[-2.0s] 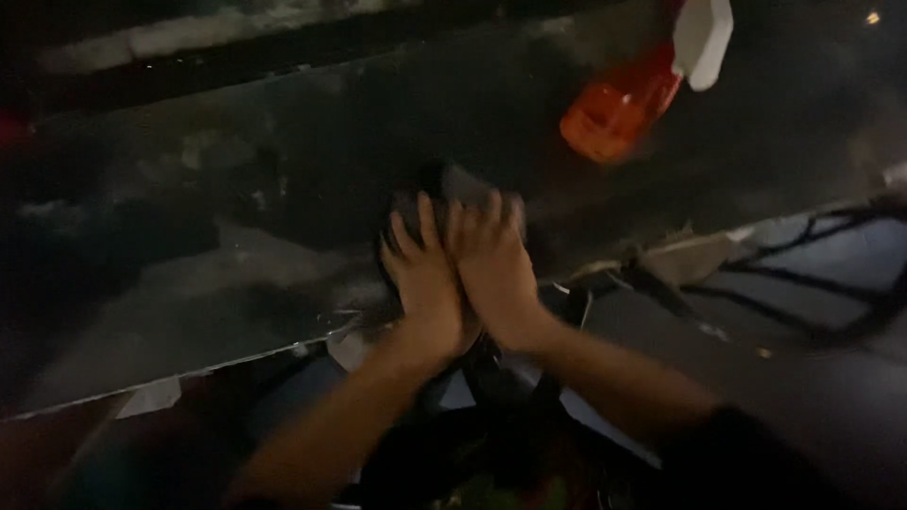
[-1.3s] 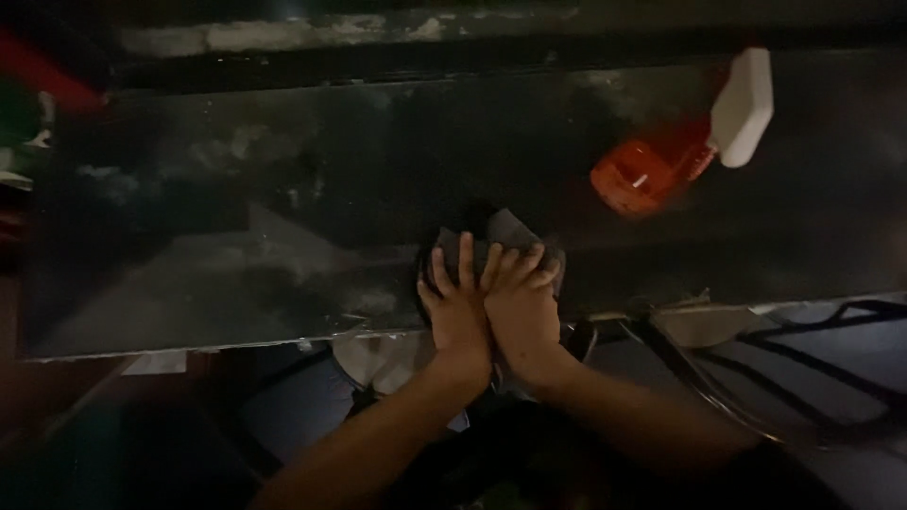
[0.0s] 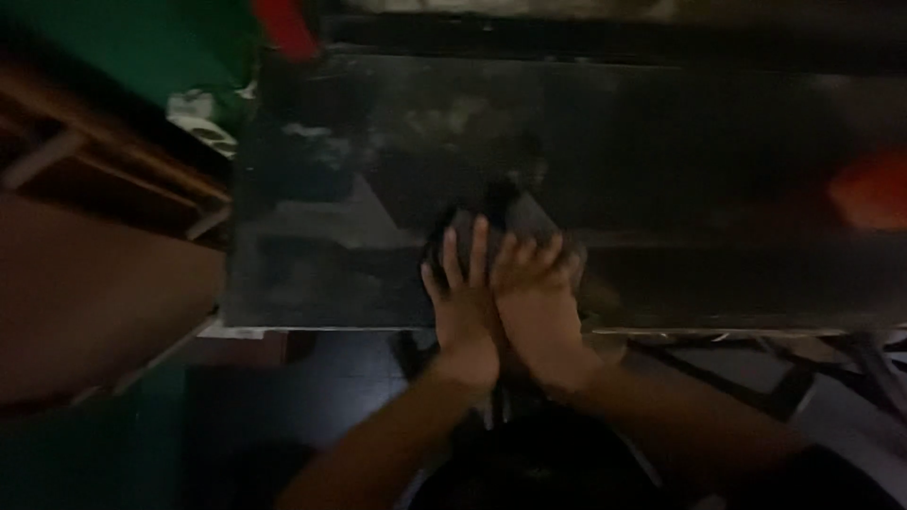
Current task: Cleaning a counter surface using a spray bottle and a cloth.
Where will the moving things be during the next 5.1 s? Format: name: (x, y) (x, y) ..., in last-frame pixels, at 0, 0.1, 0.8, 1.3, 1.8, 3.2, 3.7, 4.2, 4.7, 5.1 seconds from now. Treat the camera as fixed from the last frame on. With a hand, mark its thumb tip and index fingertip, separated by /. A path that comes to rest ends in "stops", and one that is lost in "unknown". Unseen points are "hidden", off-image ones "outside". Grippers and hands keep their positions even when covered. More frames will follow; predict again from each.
gray and yellow cloth: (503, 248) (468, 250) (380, 247) (391, 206) (592, 145) (539, 155) (328, 212) (421, 293) (547, 179) (661, 176)
left hand: (502, 308)/(500, 235) (483, 304)/(470, 235) (404, 307)/(379, 230) (417, 265)/(389, 190) (615, 196)/(602, 127) (544, 217)/(542, 145) (333, 272)/(327, 212) (441, 352)/(425, 277) (544, 229)/(562, 163) (646, 230)/(663, 163)
right hand: (513, 281)/(510, 228) (481, 297)/(474, 242) (392, 283)/(386, 226) (416, 260)/(396, 199) (617, 185)/(623, 127) (549, 188)/(548, 136) (343, 247)/(344, 211) (435, 343)/(426, 284) (562, 212)/(569, 160) (664, 222)/(685, 157)

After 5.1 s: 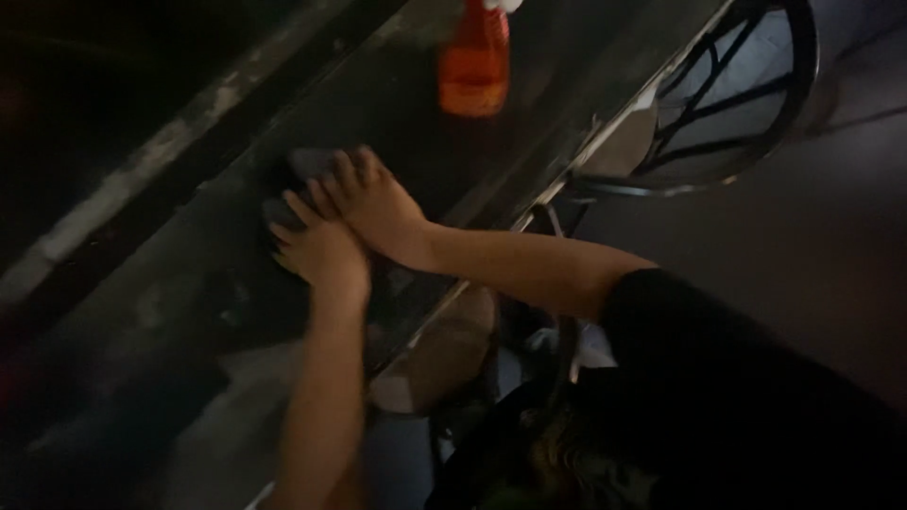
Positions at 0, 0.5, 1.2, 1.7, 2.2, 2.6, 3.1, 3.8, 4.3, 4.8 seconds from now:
gray and yellow cloth: (320, 201) (429, 196) (423, 217) (318, 309) (167, 353) (204, 331) (288, 342) (331, 296) (340, 250) (336, 171)
left hand: (362, 237)/(316, 189) (452, 228)/(411, 183) (463, 262)/(413, 198) (370, 342)/(311, 301) (228, 370)/(151, 345) (263, 342)/(188, 317) (332, 345)/(283, 311) (364, 298)/(319, 273) (366, 256)/(339, 228) (396, 196)/(328, 160)
right hand: (360, 225)/(312, 180) (469, 201)/(421, 174) (457, 225)/(412, 196) (372, 342)/(317, 300) (225, 348)/(159, 333) (256, 330)/(210, 300) (327, 365)/(276, 316) (372, 332)/(319, 273) (382, 268)/(337, 221) (378, 193)/(337, 148)

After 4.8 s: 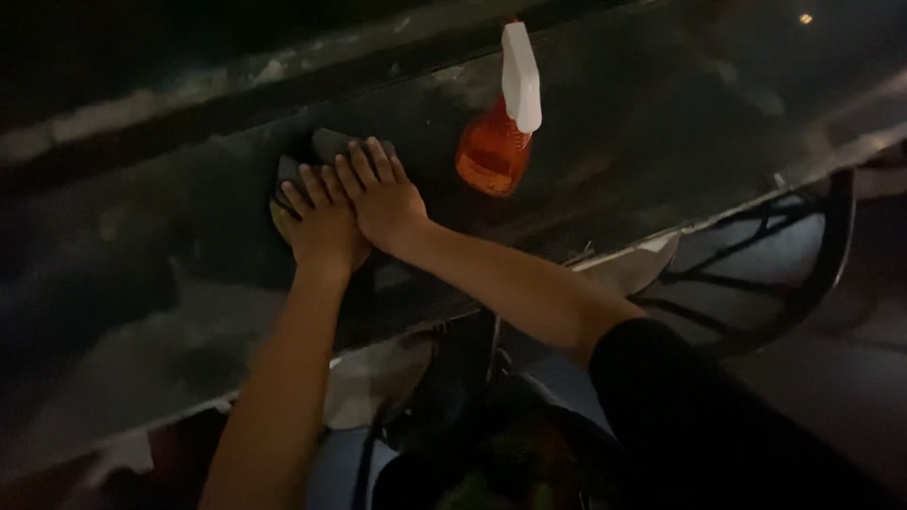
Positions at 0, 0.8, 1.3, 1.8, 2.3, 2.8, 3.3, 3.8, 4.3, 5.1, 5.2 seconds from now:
gray and yellow cloth: (332, 178) (396, 242) (324, 189) (219, 210) (169, 215) (294, 219) (7, 385) (223, 274) (309, 269) (318, 219) (313, 216)
left hand: (379, 225)/(330, 165) (419, 263)/(383, 223) (358, 221)/(313, 176) (268, 260)/(210, 202) (225, 249)/(180, 195) (313, 263)/(299, 205) (84, 417)/(2, 363) (259, 320)/(225, 261) (313, 300)/(312, 272) (330, 244)/(305, 206) (324, 239)/(299, 206)
right hand: (362, 215)/(341, 159) (435, 268)/(402, 215) (365, 220)/(322, 159) (256, 255)/(218, 190) (200, 263)/(174, 201) (316, 276)/(281, 214) (43, 422)/outside (245, 315)/(229, 251) (332, 304)/(324, 254) (331, 258)/(319, 197) (325, 256)/(312, 195)

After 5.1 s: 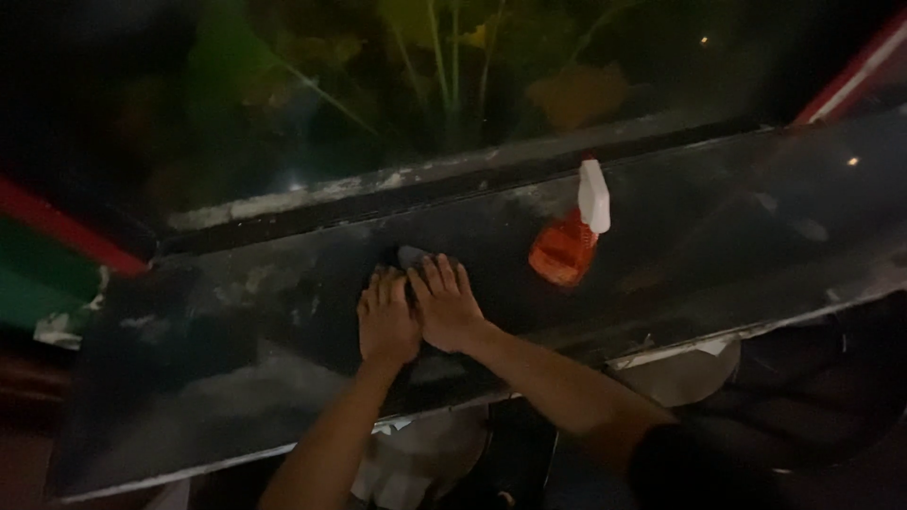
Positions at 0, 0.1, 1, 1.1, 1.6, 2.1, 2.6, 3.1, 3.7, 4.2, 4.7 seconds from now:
gray and yellow cloth: (411, 283) (407, 281) (420, 285) (408, 267) (417, 309) (421, 339) (437, 330) (429, 284) (419, 260) (392, 260) (387, 282)
left hand: (416, 304)/(402, 273) (413, 300)/(397, 272) (422, 301)/(414, 274) (417, 283)/(407, 256) (419, 331)/(409, 295) (428, 363)/(415, 322) (437, 353)/(426, 315) (437, 308)/(423, 277) (430, 280)/(418, 248) (396, 285)/(386, 250) (395, 297)/(382, 267)
right hand: (416, 315)/(414, 266) (411, 314)/(410, 264) (426, 313)/(426, 273) (413, 292)/(418, 254) (426, 341)/(422, 297) (431, 375)/(429, 331) (445, 355)/(443, 314) (439, 310)/(443, 270) (427, 291)/(434, 246) (394, 293)/(398, 248) (394, 306)/(396, 267)

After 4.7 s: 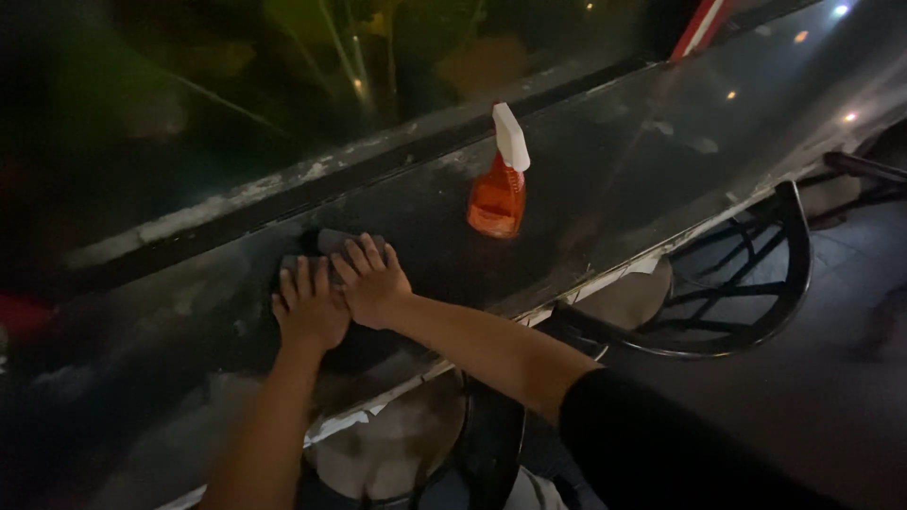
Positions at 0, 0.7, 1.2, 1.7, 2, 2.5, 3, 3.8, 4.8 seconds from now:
gray and yellow cloth: (329, 269) (373, 254) (392, 282) (401, 296) (382, 250) (392, 254) (397, 290) (369, 242) (362, 313)
left hand: (340, 284)/(321, 257) (384, 272)/(365, 242) (401, 304)/(383, 270) (408, 319)/(394, 280) (393, 267)/(376, 239) (401, 272)/(383, 240) (403, 326)/(389, 286) (378, 263)/(361, 233) (378, 342)/(352, 305)
right hand: (341, 291)/(335, 252) (385, 276)/(376, 236) (407, 306)/(397, 270) (414, 321)/(404, 280) (389, 277)/(387, 237) (406, 278)/(398, 240) (409, 323)/(399, 282) (379, 269)/(369, 231) (383, 342)/(366, 302)

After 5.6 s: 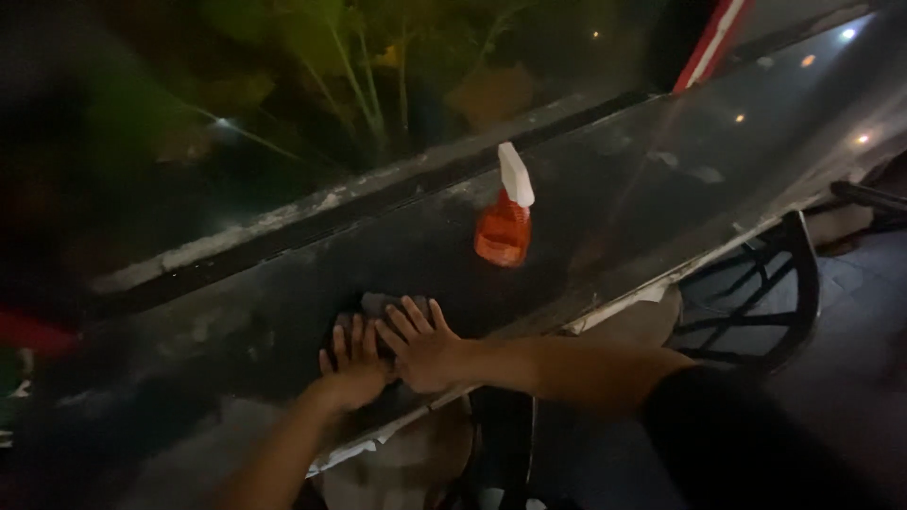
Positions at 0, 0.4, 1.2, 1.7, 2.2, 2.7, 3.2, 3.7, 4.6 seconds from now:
gray and yellow cloth: (374, 329) (336, 262) (406, 338) (412, 328) (411, 330) (365, 360) (190, 430) (24, 448) outside
left hand: (393, 358)/(368, 319) (346, 283)/(332, 256) (407, 366)/(393, 327) (416, 355)/(393, 321) (404, 357)/(390, 331) (360, 376)/(337, 327) (182, 408)/(208, 392) outside outside
right hand: (392, 363)/(377, 320) (355, 294)/(340, 254) (420, 368)/(408, 327) (442, 347)/(427, 304) (447, 333)/(433, 294) (393, 366)/(380, 340) (183, 404)/(179, 362) (55, 473)/(54, 392) (118, 442)/(128, 421)

